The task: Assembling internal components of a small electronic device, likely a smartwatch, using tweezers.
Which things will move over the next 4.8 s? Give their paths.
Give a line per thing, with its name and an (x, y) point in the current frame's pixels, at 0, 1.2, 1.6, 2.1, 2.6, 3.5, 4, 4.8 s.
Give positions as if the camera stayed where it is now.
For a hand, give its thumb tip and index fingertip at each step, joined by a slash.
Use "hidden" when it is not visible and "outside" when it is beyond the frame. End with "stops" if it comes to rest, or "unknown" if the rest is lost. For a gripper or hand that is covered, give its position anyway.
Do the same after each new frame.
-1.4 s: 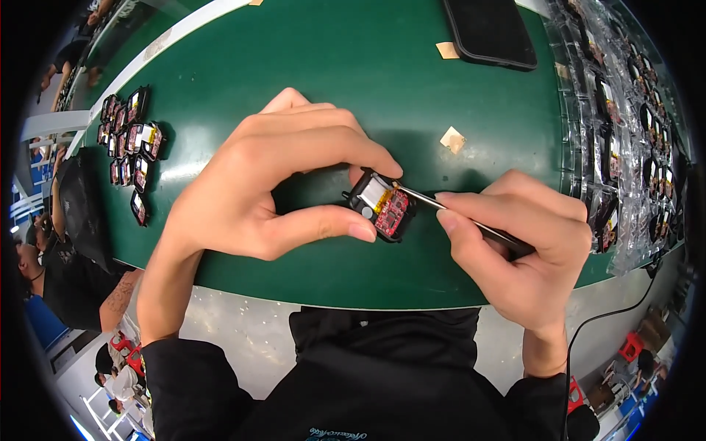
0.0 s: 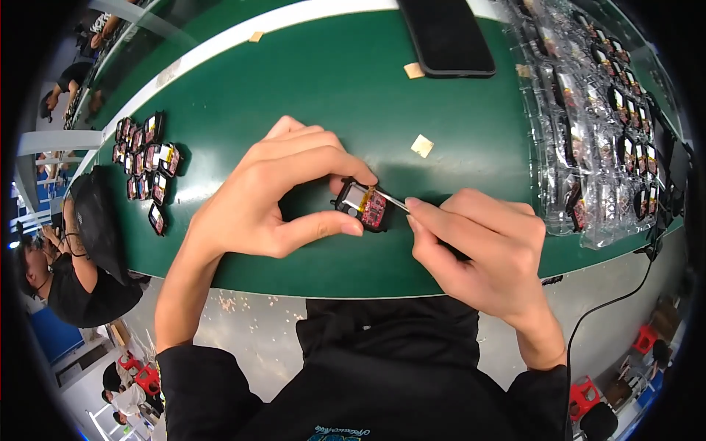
metal tweezers: (406, 207) hidden (448, 194) (455, 187) (471, 181) (442, 217) (442, 214) (436, 216)
open black smartwatch case: (363, 205) (629, 205) stops
open black smartwatch case: hidden hidden hidden hidden (356, 169) (377, 209) (373, 203) (368, 208)
left hand: (353, 241)/(359, 184) (611, 205)/(643, 189) (221, 97)/(200, 65) (167, 126)/(158, 102) (351, 203)/(365, 142) (360, 248)/(376, 177) (364, 250)/(372, 171) (347, 256)/(360, 178)
right hand: (425, 222)/(423, 214) (405, 197)/(403, 177) (439, 196)/(440, 176) (445, 183)/(448, 166) (460, 176)/(467, 158) (438, 219)/(435, 205) (438, 217)/(432, 194) (431, 218)/(423, 199)

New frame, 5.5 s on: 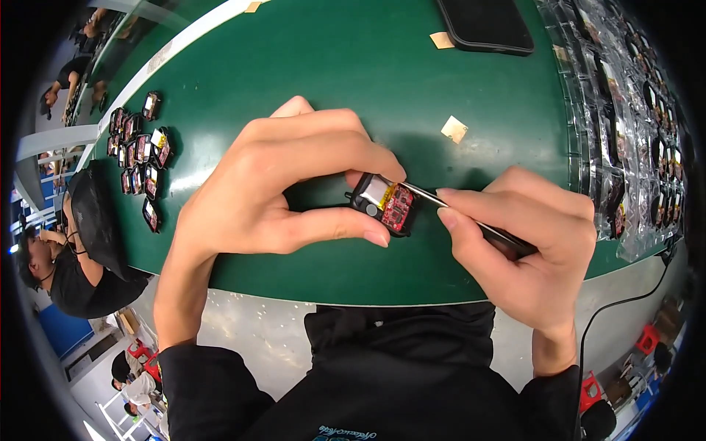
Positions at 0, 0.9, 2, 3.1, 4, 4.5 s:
metal tweezers: (466, 217) (492, 201) hidden (489, 181) (501, 190) (485, 201)
open black smartwatch case: (383, 204) (377, 196) (598, 0) stops
open black smartwatch case: (151, 106) (151, 106) (151, 106) (151, 106) (369, 132) (386, 150)
left hand: (366, 253)/(381, 174) (368, 222)/(384, 162) (653, 232)/(669, 194) (185, 77)/(156, 57) (356, 191)/(377, 92) (360, 185)/(390, 113)
right hand: (458, 216)/(450, 196) (480, 196)/(483, 171) (473, 206)/(476, 184) (476, 181)/(481, 160) (488, 186)/(494, 161) (470, 197)/(475, 173)

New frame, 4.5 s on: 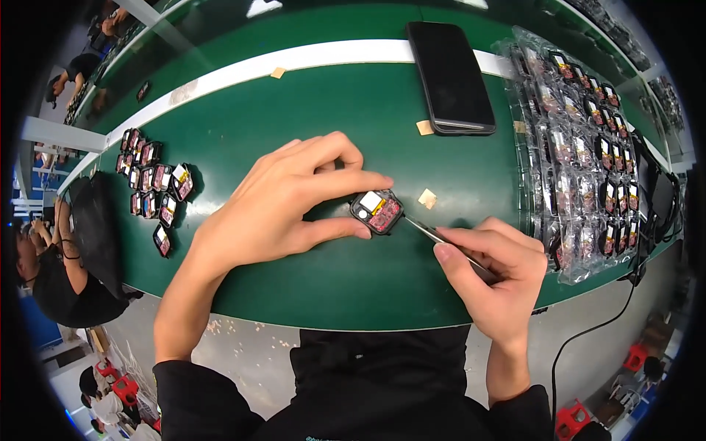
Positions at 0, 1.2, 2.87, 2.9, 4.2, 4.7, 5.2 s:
metal tweezers: (450, 248) (444, 254) (443, 255) (442, 256) (441, 264) (460, 250) (445, 252)
open black smartwatch case: (377, 211) (394, 245) (386, 244) (384, 244) (382, 251) (382, 252) (376, 164)
left hand: (354, 236)/(381, 182) (376, 272)/(400, 215) (363, 282)/(380, 217) (362, 282)/(379, 217) (362, 289)/(379, 232) (365, 276)/(384, 227) (358, 200)/(359, 130)
right hand: (438, 246)/(443, 228) (436, 252)/(438, 243) (440, 258)/(435, 237) (441, 259)/(435, 238) (436, 268)/(430, 251) (446, 248)/(452, 229) (433, 250)/(437, 230)

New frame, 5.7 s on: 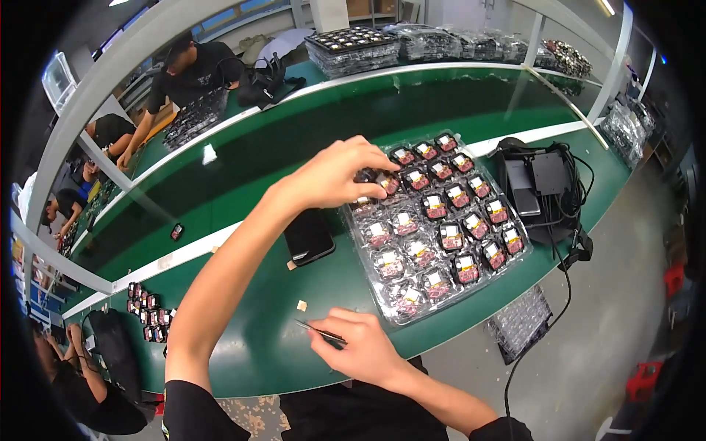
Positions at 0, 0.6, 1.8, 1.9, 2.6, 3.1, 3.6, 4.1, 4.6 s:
metal tweezers: (321, 333) (329, 334) (340, 325) (342, 327) (325, 336) stops
open black smartwatch case: (382, 182) (397, 184) stops
open black smartwatch case: (176, 232) (188, 228) (259, 310) (261, 311) (292, 338) (290, 335) (290, 335) (291, 340) (292, 341)
left hand: (384, 198)/(397, 167) (201, 226)/(189, 220) (267, 329)/(266, 294) (268, 329)/(267, 295) (291, 364)/(293, 322) (293, 363)/(288, 321) (289, 361)/(287, 320) (286, 363)/(288, 325) (289, 362)/(288, 333)
right hand: (313, 334)/(310, 323) (320, 336)/(319, 326) (335, 328)/(332, 315) (335, 330)/(333, 317) (324, 338)/(319, 330) (330, 338)/(318, 324) (326, 336)/(316, 326) (324, 339)/(315, 331) (326, 342)/(317, 333)

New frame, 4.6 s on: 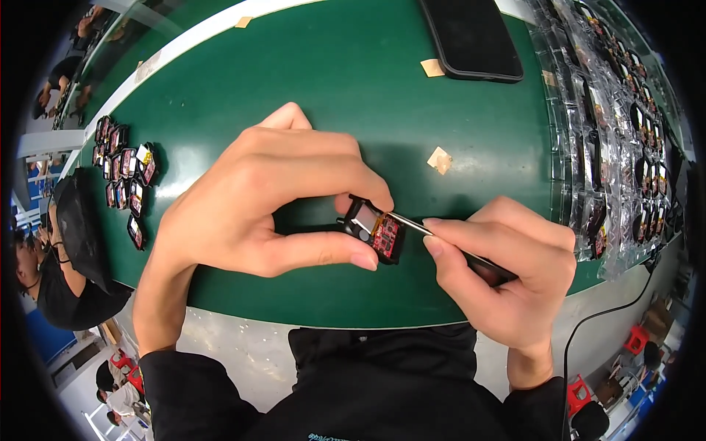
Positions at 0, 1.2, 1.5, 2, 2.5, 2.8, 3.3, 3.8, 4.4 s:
metal tweezers: (452, 244) (466, 235) (473, 232) (453, 228) (461, 236) (459, 229) (466, 224) (470, 237) (469, 238)
open black smartwatch case: (374, 229) (371, 223) (364, 228) (627, 106) (626, 116) stops
open black smartwatch case: hidden hidden hidden hidden hidden hidden (132, 127) (336, 144) (368, 209)
left hand: (360, 274)/(370, 209) (354, 267)/(372, 200) (351, 253)/(373, 198) (617, 133)/(631, 86) (473, 54)/(500, 14) (156, 148)/(126, 118) (145, 132)/(127, 105) (317, 192)/(361, 82) (353, 249)/(373, 171)
right hand: (439, 244)/(438, 227) (453, 233)/(456, 217) (457, 223)/(460, 207) (438, 225)/(441, 209) (446, 233)/(446, 218) (445, 231)/(449, 211) (448, 218)/(452, 201) (450, 234)/(457, 212) (452, 235)/(459, 216)

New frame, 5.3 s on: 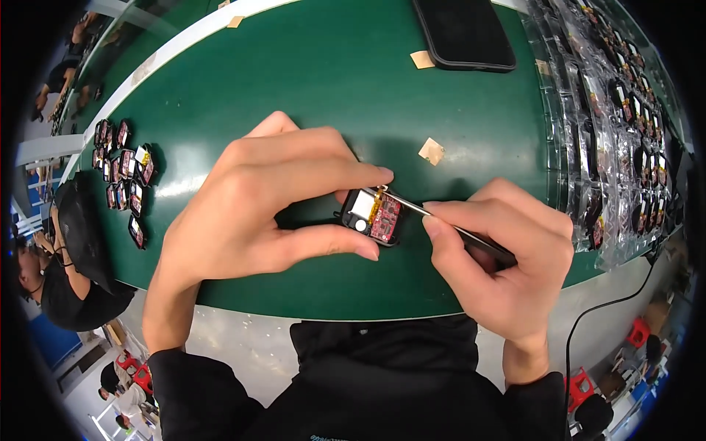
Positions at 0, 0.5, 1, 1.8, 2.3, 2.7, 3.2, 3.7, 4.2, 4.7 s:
metal tweezers: (447, 225) (438, 224) (447, 233) (448, 237) (445, 236) (443, 237) (474, 220) (426, 238) (410, 239) (436, 235)
open black smartwatch case: (372, 215) (373, 211) (366, 219) (364, 223) (364, 222) (362, 222) (365, 205) (407, 112) (642, 169) (642, 169)
left hand: (356, 266)/(376, 177) (363, 262)/(368, 179) (343, 271)/(359, 185) (351, 269)/(361, 196) (350, 264)/(365, 195) (351, 262)/(366, 194) (351, 240)/(371, 170) (382, 170)/(366, 62) (595, 164)/(628, 137) (166, 34)/(153, 32)
right hand: (437, 223)/(435, 209) (437, 228)/(432, 204) (439, 229)/(431, 213) (434, 235)/(427, 215) (435, 231)/(431, 215) (432, 232)/(428, 217) (457, 220)/(465, 201) (422, 248)/(426, 243) (403, 245)/(406, 233) (420, 239)/(423, 220)

